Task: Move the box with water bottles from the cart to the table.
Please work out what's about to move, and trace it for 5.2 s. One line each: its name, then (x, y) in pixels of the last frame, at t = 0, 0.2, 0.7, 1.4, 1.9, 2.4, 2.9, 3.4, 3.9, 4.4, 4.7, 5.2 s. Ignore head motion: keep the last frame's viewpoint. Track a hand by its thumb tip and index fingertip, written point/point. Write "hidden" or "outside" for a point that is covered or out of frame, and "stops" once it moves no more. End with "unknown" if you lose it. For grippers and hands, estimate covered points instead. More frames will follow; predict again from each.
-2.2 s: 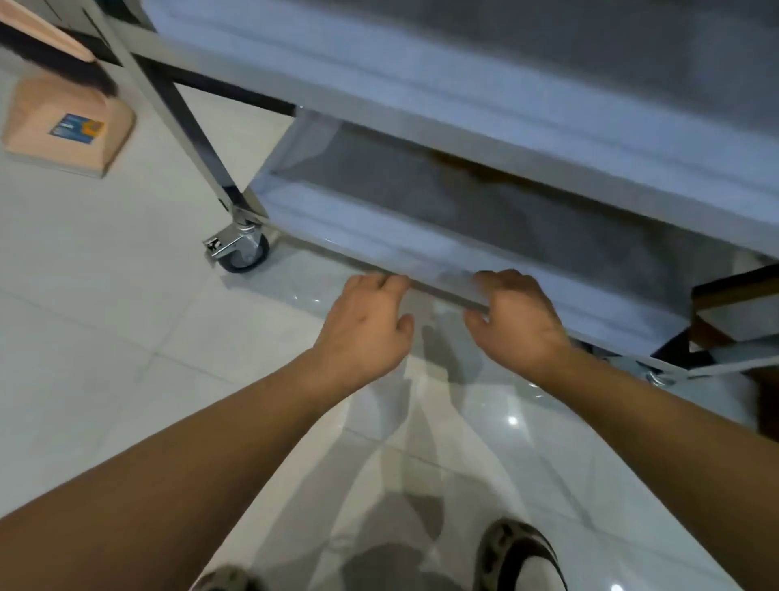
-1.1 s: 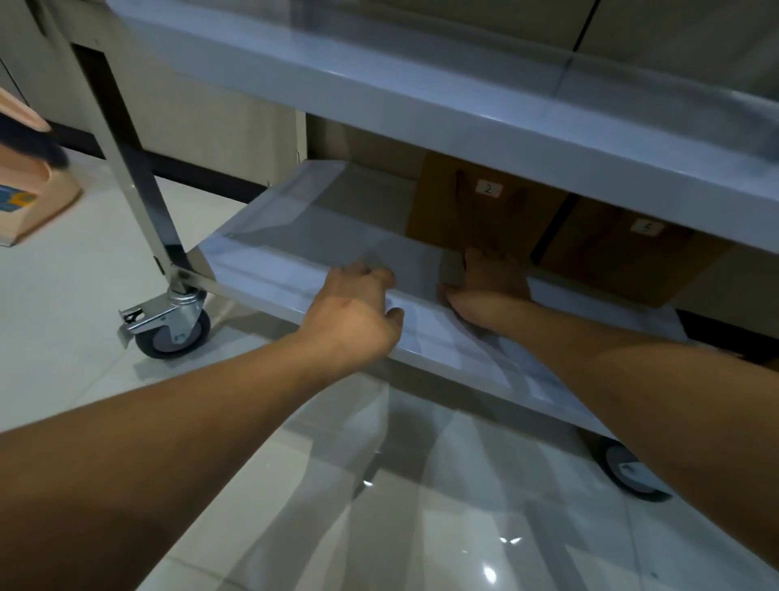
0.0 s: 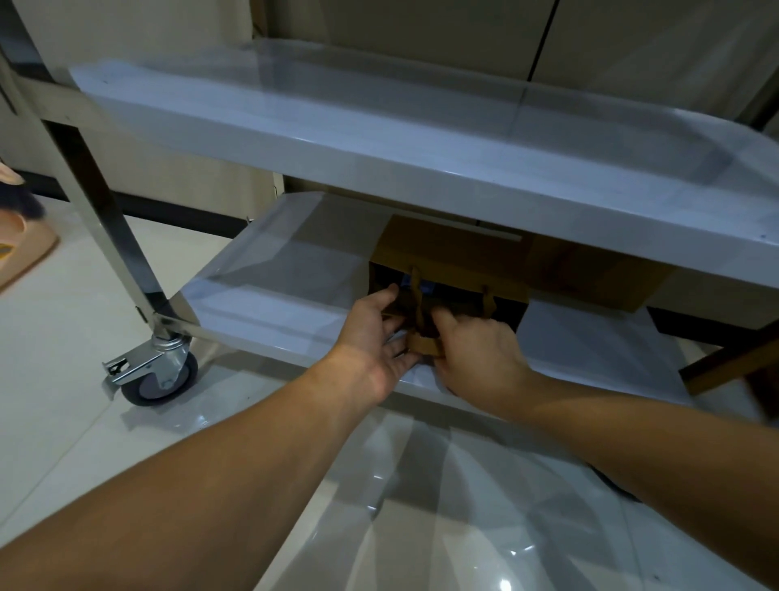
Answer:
brown paper bag with water bottle: (450, 271) (448, 271) (447, 294) hidden hidden hidden hidden hidden hidden hidden hidden hidden
left hand: (402, 291)/(414, 302) (400, 292)/(412, 303) (384, 377)/(399, 402) unknown
right hand: (425, 343)/(429, 312) (427, 345)/(427, 336) (415, 413)/(420, 399) unknown

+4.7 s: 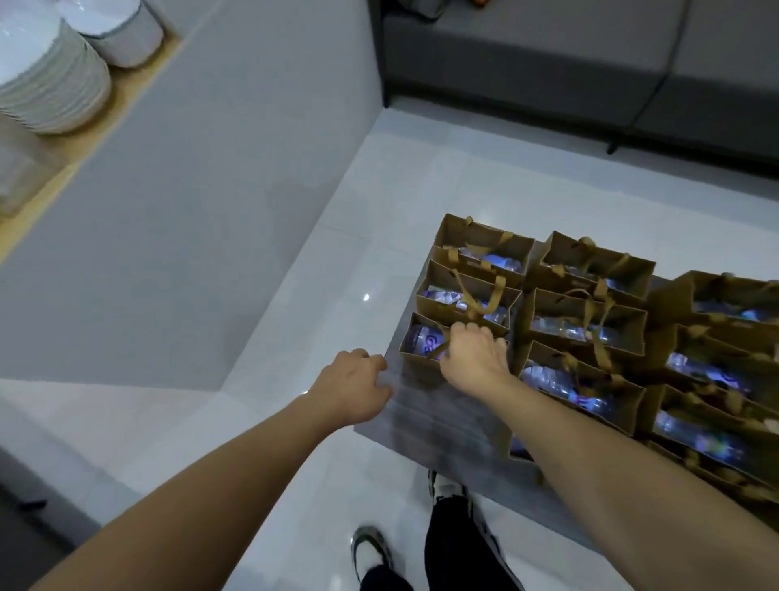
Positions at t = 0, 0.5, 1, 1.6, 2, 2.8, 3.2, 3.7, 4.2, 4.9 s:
brown paper bag with water bottle: (435, 347) (452, 361) (452, 361) hidden hidden hidden hidden hidden hidden hidden
left hand: (392, 380)/(383, 360) (459, 333)/(455, 322) outside/(686, 570) unknown
right hand: (448, 352)/(451, 338) (500, 360)/(520, 329) outside unknown

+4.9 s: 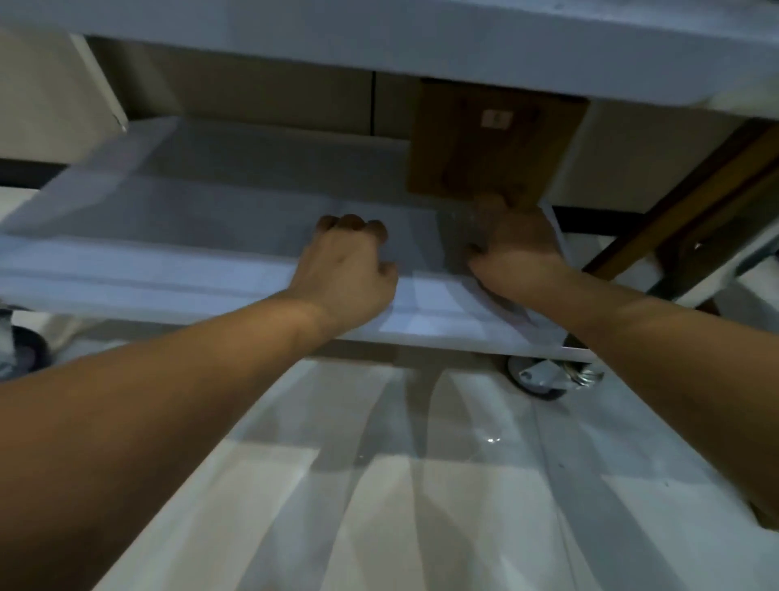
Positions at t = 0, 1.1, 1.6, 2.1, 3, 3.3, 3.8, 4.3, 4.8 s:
brown paper bag with water bottle: (493, 144) (504, 151) (489, 196) (495, 194) (497, 198) (494, 199) (556, 162) hidden hidden
left hand: (392, 257)/(379, 232) (430, 217)/(409, 227) (446, 220)/(438, 214) (448, 227)/(442, 219) (444, 231)/(456, 229) (440, 229)/(456, 229) (529, 275)/(555, 287) unknown
right hand: (469, 246)/(479, 197) (430, 269)/(432, 269) (499, 269)/(512, 202) (490, 251)/(493, 249) (448, 290)/(450, 290) (444, 301)/(451, 289) (546, 406)/(519, 370) unknown

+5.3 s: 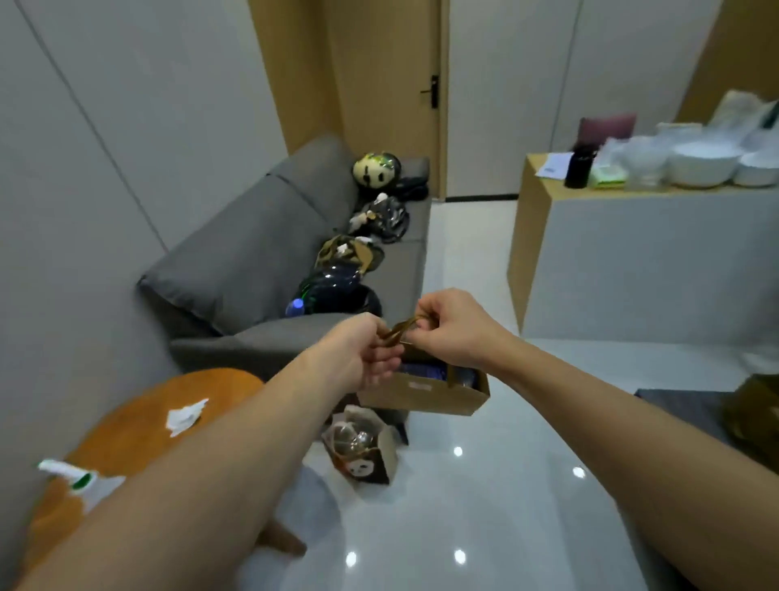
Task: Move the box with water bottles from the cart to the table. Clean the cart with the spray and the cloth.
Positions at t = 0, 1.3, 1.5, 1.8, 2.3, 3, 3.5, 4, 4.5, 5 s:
brown paper bag with water bottle: (426, 384) (639, 288) (684, 302) (761, 315) outside outside hidden hidden hidden hidden
left hand: (390, 336)/(400, 346) (665, 292)/(669, 291) (693, 297)/(696, 297) (734, 305)/(730, 306) (760, 333)/(753, 335) outside (776, 384)/outside (429, 370)/(424, 393) (325, 372)/(316, 392) (236, 431)/(220, 447)
right hand: (419, 331)/(433, 335) (675, 330)/(675, 329) (701, 344)/(701, 343) (741, 348)/(737, 357) (778, 373)/outside outside (706, 400)/(728, 440) (423, 377)/(399, 396) (335, 371)/(314, 381) (286, 418)/(273, 420)

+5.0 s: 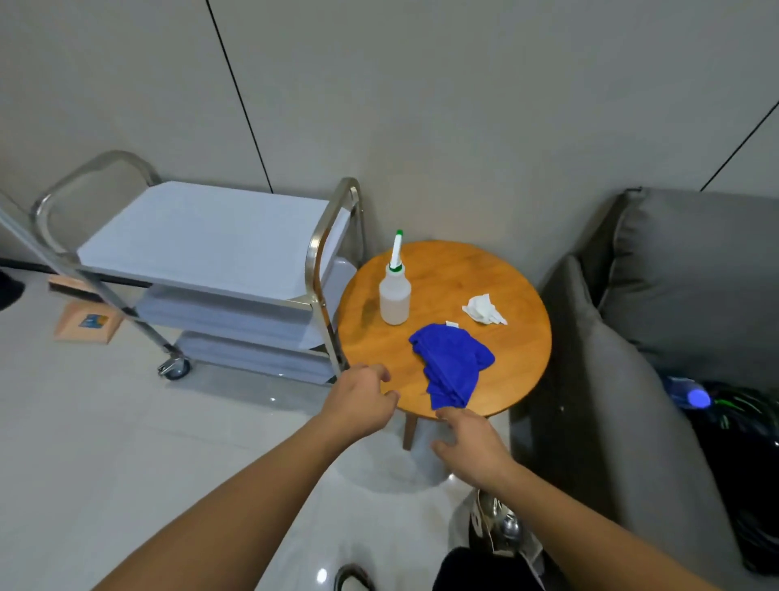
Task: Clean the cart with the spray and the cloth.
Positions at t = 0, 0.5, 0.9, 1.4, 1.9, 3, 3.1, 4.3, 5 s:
white spray bottle with green nozzle: (394, 288) (394, 288) (394, 282) (385, 298) (299, 300) (261, 311) (262, 314) (145, 291) (116, 286)
left hand: (397, 389)/(386, 375) (368, 322)/(361, 315) (364, 288)/(357, 288) (352, 287)/(351, 286) (280, 327)/(295, 288) (268, 287)/(270, 281) (268, 288)/(266, 278) (142, 267)/(151, 265) (117, 260)/(131, 262)
right hand: (434, 442)/(437, 422) (395, 328)/(409, 310) (379, 270)/(397, 260) (374, 245)/(377, 272) (271, 215)/(302, 235) (258, 235)/(261, 255) (258, 236)/(261, 256) (136, 217)/(136, 233) (101, 213)/(104, 228)

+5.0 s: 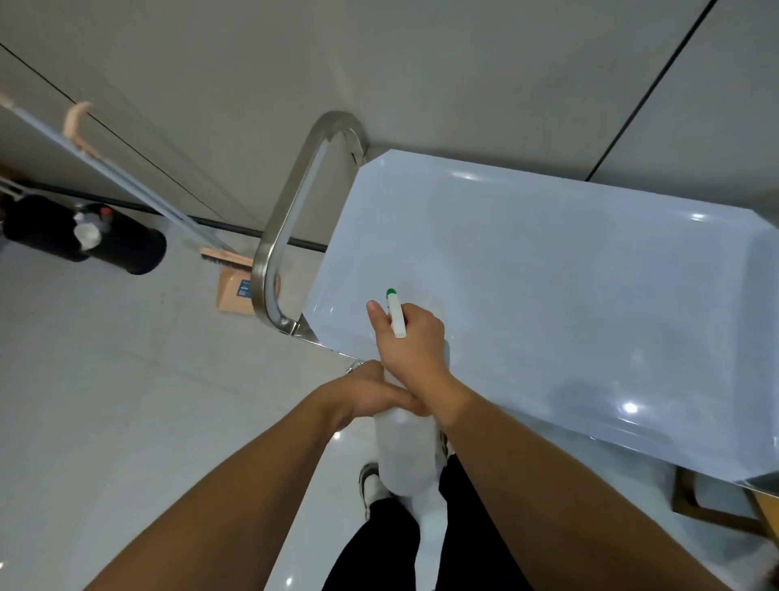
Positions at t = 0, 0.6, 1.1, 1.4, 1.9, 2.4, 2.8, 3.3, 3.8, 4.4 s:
white spray bottle with green nozzle: (405, 420) (517, 498) (484, 561) (415, 479) (375, 430) (393, 420) (440, 419) (529, 453) (581, 508) (517, 474)
left hand: (428, 408)/(421, 378) (552, 528)/(549, 490) outside/(522, 550) (431, 510)/(434, 484) (389, 424)/(389, 414) (412, 418)/(411, 404) (462, 420)/(457, 402) (560, 455)/(544, 430) (609, 515)/(596, 487) (540, 479)/(528, 463)
right hand: (374, 301)/(385, 332) (581, 375)/(554, 414) (529, 456)/(528, 478) (414, 422)/(416, 436) (376, 360)/(375, 386) (398, 352)/(397, 374) (454, 346)/(452, 368) (552, 377)/(554, 400) (607, 442)/(605, 459) (537, 418)/(529, 432)

